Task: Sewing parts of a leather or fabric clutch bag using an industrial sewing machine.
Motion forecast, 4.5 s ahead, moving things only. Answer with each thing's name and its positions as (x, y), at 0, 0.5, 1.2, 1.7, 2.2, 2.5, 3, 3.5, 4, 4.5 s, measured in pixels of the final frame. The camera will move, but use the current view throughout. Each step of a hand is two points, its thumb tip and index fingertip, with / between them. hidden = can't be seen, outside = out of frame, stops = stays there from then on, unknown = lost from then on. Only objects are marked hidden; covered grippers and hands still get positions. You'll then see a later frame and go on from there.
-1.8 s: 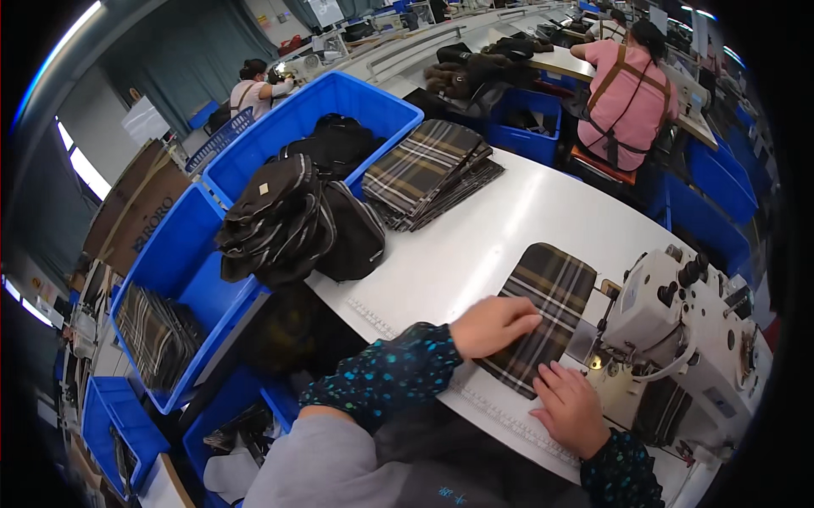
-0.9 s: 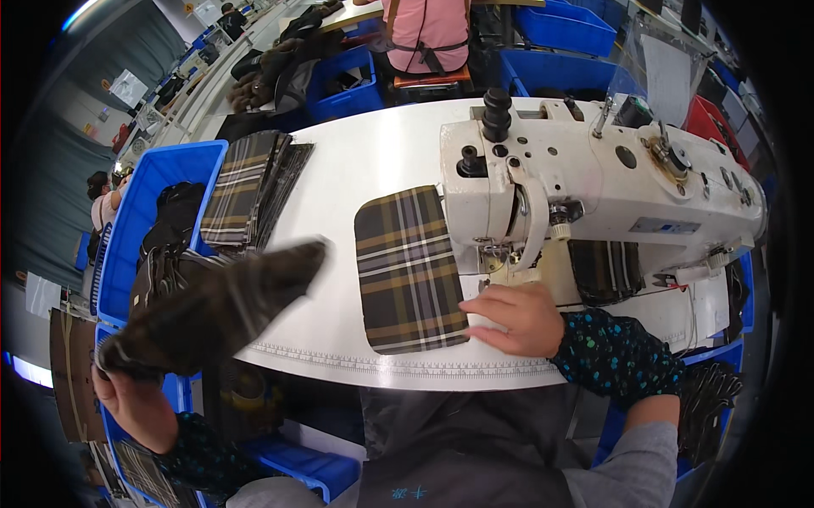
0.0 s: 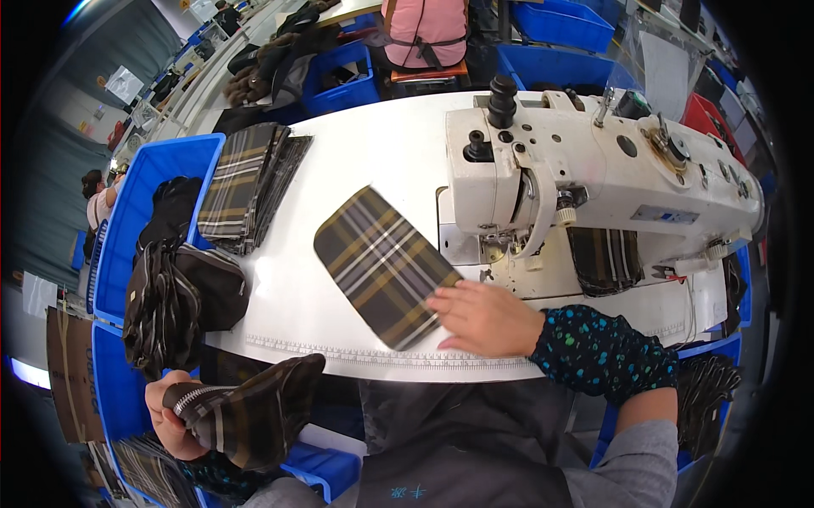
dark zippered pouch piece with plaid lining: (248, 409) (274, 407) (417, 439) (436, 436) (459, 432) (350, 397) (377, 284) (376, 298) (391, 285) (388, 280)
left hand: (162, 415)/(181, 402) (161, 434)/(187, 435) (384, 431)/(403, 429) (434, 445)/(434, 443) (342, 447)/(348, 434) (238, 396)/(234, 381) (397, 264)/(386, 242) (421, 277)/(404, 262) (424, 238)/(428, 221) (439, 255)/(442, 233)
right hand: (443, 349)/(440, 315) (438, 354)/(421, 312) (438, 433)/(436, 428) (436, 447)/(440, 442) (583, 393)/(569, 398) (490, 432)/(488, 418) (462, 334)/(452, 323) (463, 330)/(457, 320) (482, 303)/(474, 292) (476, 322)/(462, 306)

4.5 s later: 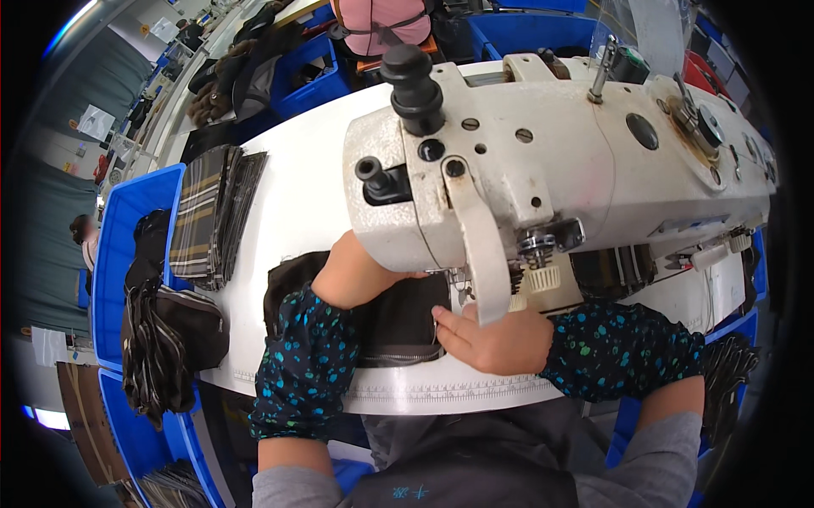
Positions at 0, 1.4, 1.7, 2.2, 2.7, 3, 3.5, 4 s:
dark zippered pouch piece with plaid lining: (359, 310) (360, 315) (360, 314) (361, 311) (366, 315) (376, 304) (369, 299) (371, 293)
left hand: (419, 269)/(420, 243) (413, 265)/(414, 244) (417, 258)/(416, 242) (416, 255)/(415, 242) (434, 264)/(437, 237) (427, 258)/(440, 225) (418, 255)/(423, 225) (439, 359)/(461, 310)
right hand: (467, 341)/(449, 325) (453, 342)/(451, 327) (454, 344)/(452, 327) (454, 343)/(454, 327) (460, 352)/(465, 337) (471, 339)/(478, 326) (476, 327)/(476, 315) (476, 371)/(470, 354)

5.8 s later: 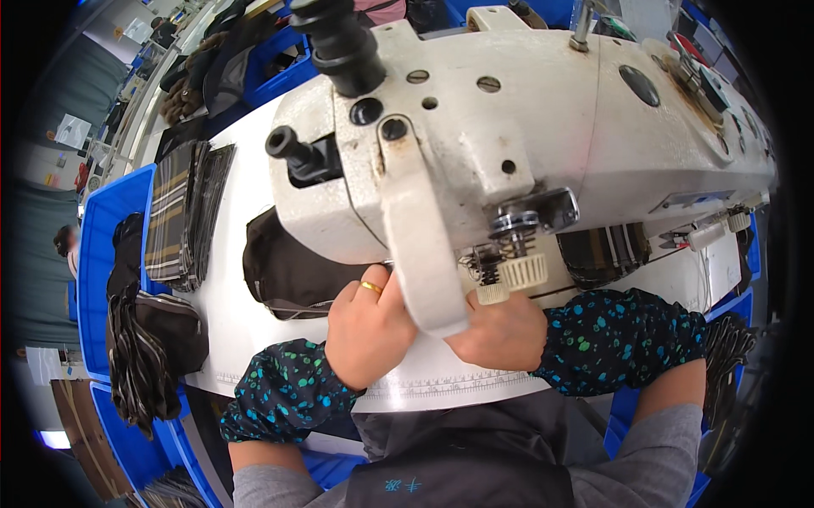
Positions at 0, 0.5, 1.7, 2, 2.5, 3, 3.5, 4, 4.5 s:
dark zippered pouch piece with plaid lining: (328, 267) (330, 266) (325, 263) (323, 270) (320, 277) (317, 285) (327, 304) (331, 310) (350, 312)
left hand: (408, 300)/(419, 281) (414, 304)/(427, 282) (408, 305)/(430, 279) (406, 296)/(428, 270) (402, 292)/(406, 283) (396, 283)/(406, 272) (399, 295)/(416, 272) (405, 304)/(411, 281) (424, 302)/(425, 264)
right hand: (455, 328)/(449, 312) (448, 327)/(431, 303) (450, 329)/(432, 304) (449, 313)/(433, 288) (452, 308)/(434, 280) (445, 308)/(428, 281) (450, 313)/(446, 300) (452, 316)/(438, 293) (462, 304)/(451, 286)

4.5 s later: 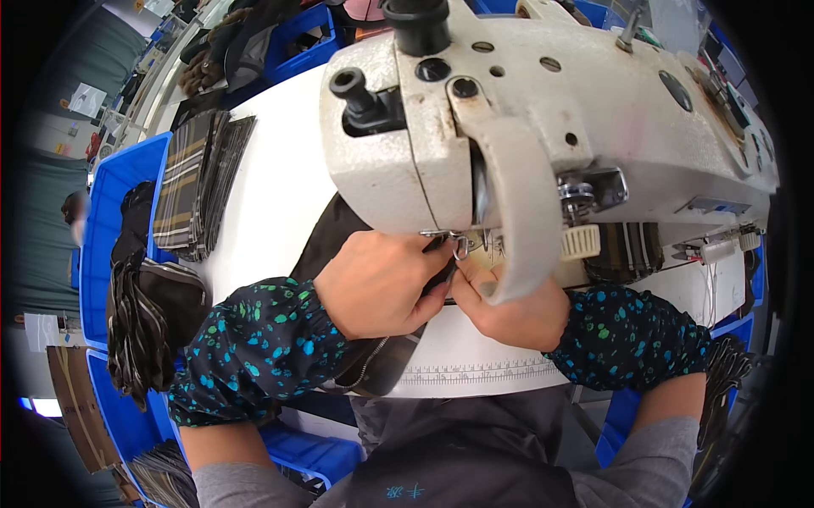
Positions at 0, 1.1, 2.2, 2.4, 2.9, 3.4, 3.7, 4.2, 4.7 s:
flat plaid fabric panel: (388, 359) (432, 353) (418, 396) (422, 397) hidden hidden hidden hidden (402, 331)
dark zippered pouch piece with plaid lining: (362, 292) (376, 310) (381, 315) (384, 315) (381, 301) (382, 300) (384, 285) (384, 269) (385, 261)
left hand: (439, 287)/(444, 249) (410, 289)/(412, 260) (422, 315)/(444, 291) (426, 318)/(449, 293) (430, 310)/(449, 285) (423, 324)/(446, 299) (424, 309)/(449, 285) (434, 274)/(442, 253) (373, 211)/(370, 190)
right hand: (476, 293)/(467, 273) (466, 281)/(457, 267) (464, 367)/(469, 344) (466, 366)/(471, 343) (472, 353)/(469, 321) (471, 359)/(471, 326) (471, 345)/(470, 315) (469, 307)/(463, 288) (464, 329)/(472, 325)

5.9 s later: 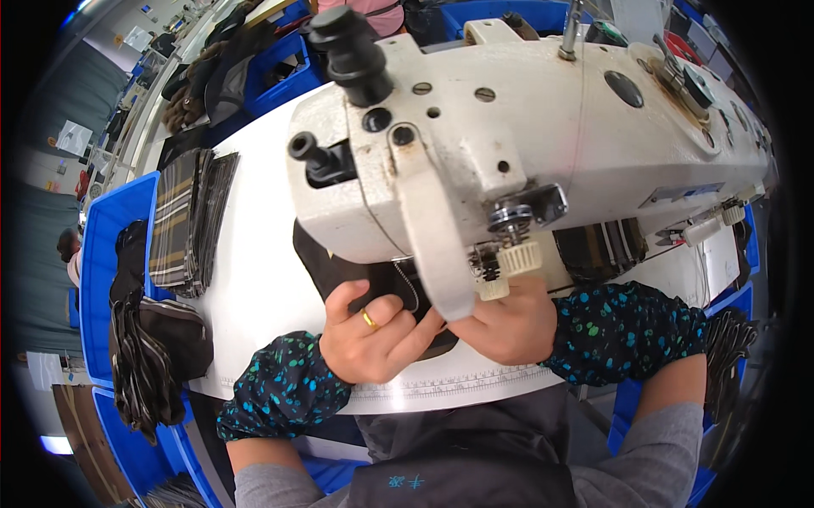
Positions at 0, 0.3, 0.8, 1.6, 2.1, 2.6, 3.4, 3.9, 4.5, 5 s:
dark zippered pouch piece with plaid lining: (375, 279) (374, 282) (370, 285) (369, 271) (345, 239) (345, 235) (332, 249) (337, 270) (334, 273) (325, 282)
left hand: (415, 324)/(434, 310) (428, 351)/(441, 332) (425, 352)/(446, 329) (427, 341)/(446, 316) (411, 293)/(430, 266) (419, 293)/(430, 272) (415, 295)/(428, 263) (430, 299)/(430, 278) (399, 313)/(413, 283) (388, 286)/(404, 274)
right hand: (467, 321)/(468, 318) (472, 356)/(469, 343) (472, 363)/(455, 338) (464, 360)/(442, 332) (459, 307)/(431, 274) (465, 309)/(444, 288) (454, 302)/(437, 283) (455, 298)/(442, 280) (450, 294)/(447, 289) (448, 301)/(441, 291)

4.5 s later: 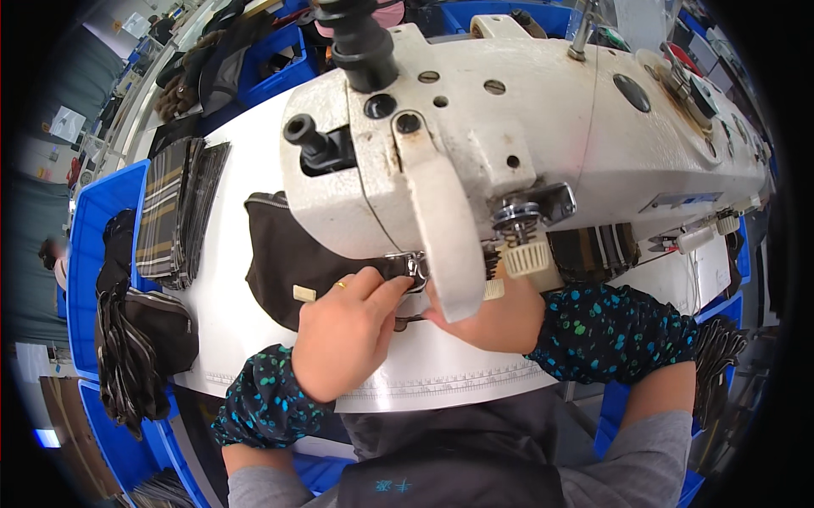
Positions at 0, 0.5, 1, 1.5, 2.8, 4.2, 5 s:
dark zippered pouch piece with plaid lining: (324, 267) (315, 276) (318, 281) (324, 285) (327, 287) (327, 275) (320, 264)
left hand: (389, 310)/(404, 280) (379, 283)/(396, 270) (397, 301)/(406, 271) (411, 316)/(429, 282) (407, 314)/(433, 280) (401, 305)/(411, 283) (414, 292)/(426, 271)
right hand: (441, 293)/(438, 287) (439, 299)/(433, 290) (439, 319)/(433, 310) (437, 345)/(430, 324) (452, 337)/(462, 332) (450, 327)/(442, 304) (449, 318)/(438, 292)

